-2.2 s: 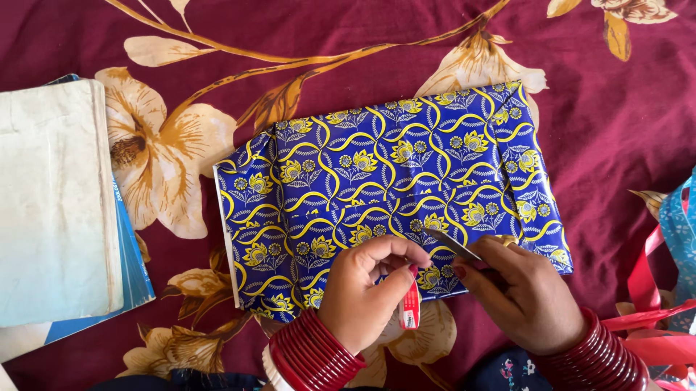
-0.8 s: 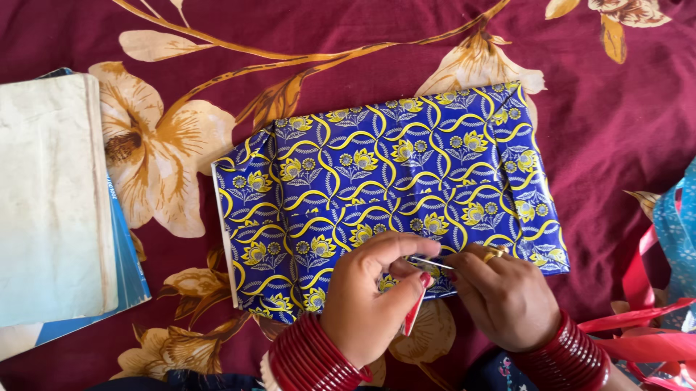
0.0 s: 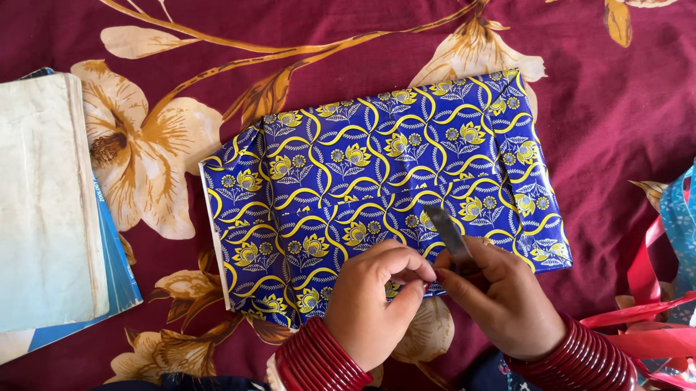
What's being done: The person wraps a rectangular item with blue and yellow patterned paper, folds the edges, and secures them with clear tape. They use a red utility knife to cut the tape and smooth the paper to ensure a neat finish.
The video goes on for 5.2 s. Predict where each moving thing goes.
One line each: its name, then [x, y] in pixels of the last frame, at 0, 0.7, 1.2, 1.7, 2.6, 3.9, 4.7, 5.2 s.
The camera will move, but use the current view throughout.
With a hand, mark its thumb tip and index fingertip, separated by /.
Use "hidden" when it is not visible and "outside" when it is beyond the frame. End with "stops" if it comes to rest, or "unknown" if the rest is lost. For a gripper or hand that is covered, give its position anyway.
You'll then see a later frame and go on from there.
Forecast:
small red roll of clear tape: [403, 303] [396, 298] [402, 302] [395, 298] [424, 261] [462, 233] [408, 246] [432, 266]
red-handled knife: [465, 264] [443, 268] [442, 266] [437, 266] [465, 267] [508, 264] [480, 258] [477, 262]
left hand: [420, 284]/[425, 278] [403, 266]/[417, 250] [412, 269]/[425, 254] [406, 269]/[416, 252] [437, 277]/[416, 268] [430, 287]/[429, 269] [413, 270]/[417, 267] [437, 308]/[430, 302]
right hand: [445, 278]/[438, 267] [449, 281]/[442, 270] [445, 274]/[437, 257] [444, 277]/[439, 258] [437, 299]/[432, 241] [467, 262]/[490, 252] [469, 282]/[458, 256] [463, 270]/[451, 250]

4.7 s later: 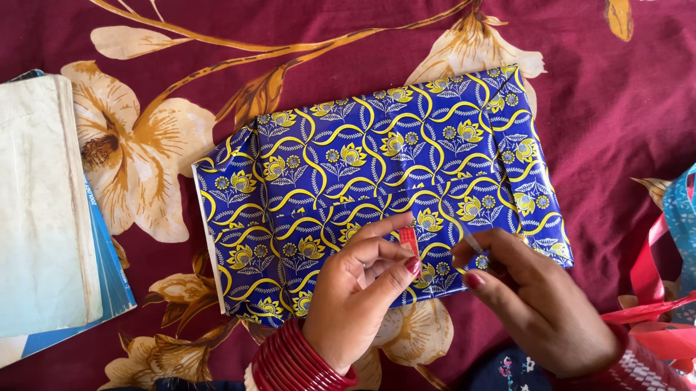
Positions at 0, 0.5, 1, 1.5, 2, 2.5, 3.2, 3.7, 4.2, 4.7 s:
small red roll of clear tape: [408, 243] [432, 263] [456, 239] [452, 243] [457, 237] [453, 241] [462, 233] [452, 241] [420, 259] [427, 262]
red-handled knife: [482, 254] [478, 258] [515, 250] [506, 250] [514, 252] [511, 253] [524, 246] [504, 249] [473, 244] [482, 303]
left hand: [413, 267]/[417, 264] [437, 305]/[430, 299] [438, 291]/[439, 286] [440, 292]/[444, 280] [431, 288]/[428, 274] [429, 291]/[432, 286] [438, 317]/[430, 297] [441, 300]/[439, 293] [427, 290]/[424, 293] [427, 282]/[428, 284]
right hand: [470, 278]/[459, 252] [464, 267]/[452, 247] [465, 268]/[489, 241] [469, 257]/[481, 240] [466, 268]/[487, 245] [463, 270]/[483, 245] [472, 259]/[496, 236] [465, 255]/[471, 240] [485, 250]/[457, 246] [498, 318]/[478, 293]

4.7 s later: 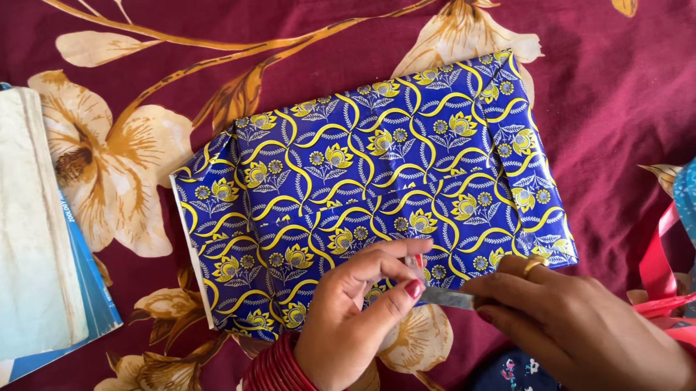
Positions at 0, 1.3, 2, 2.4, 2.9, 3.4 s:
small red roll of clear tape: [415, 266] [411, 287] [409, 289] [408, 290] [408, 293] [386, 292]
red-handled knife: [476, 303] [450, 269] [432, 267] [432, 264] [430, 264] [437, 266]
left hand: [416, 286]/[418, 288] [407, 277]/[412, 281] [403, 272]/[407, 281] [405, 272]/[408, 281] [402, 276]/[406, 285] [385, 270]/[392, 276]
right hand: [492, 318]/[472, 293] [451, 283]/[448, 260] [434, 276]/[424, 256] [424, 271]/[432, 256] [422, 272]/[431, 266] [432, 276]/[442, 265]

